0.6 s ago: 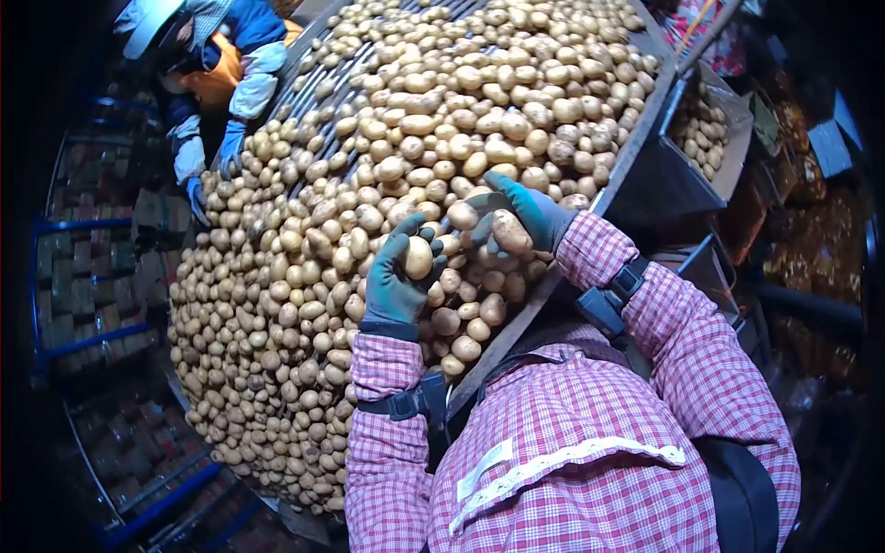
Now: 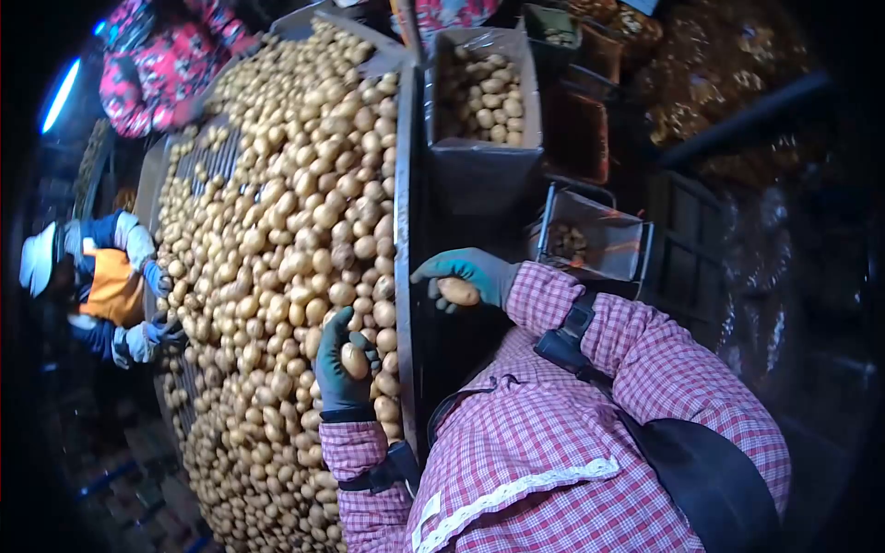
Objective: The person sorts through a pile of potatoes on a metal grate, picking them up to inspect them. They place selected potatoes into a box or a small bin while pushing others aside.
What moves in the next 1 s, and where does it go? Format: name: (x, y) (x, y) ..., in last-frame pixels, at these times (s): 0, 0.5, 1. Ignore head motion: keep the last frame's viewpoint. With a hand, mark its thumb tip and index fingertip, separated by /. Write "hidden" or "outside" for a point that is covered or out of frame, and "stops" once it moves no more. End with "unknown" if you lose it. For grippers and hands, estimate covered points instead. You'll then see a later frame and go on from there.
oval yellow potato: (355, 361) (416, 315) (418, 309)
oblong tan potato: (458, 290) (600, 182) (607, 137)
left hand: (333, 322)/(348, 308) (408, 283)/(418, 268) (397, 273)/(419, 266)
right hand: (434, 283)/(419, 284) (589, 155)/(574, 157) (601, 108)/(589, 113)

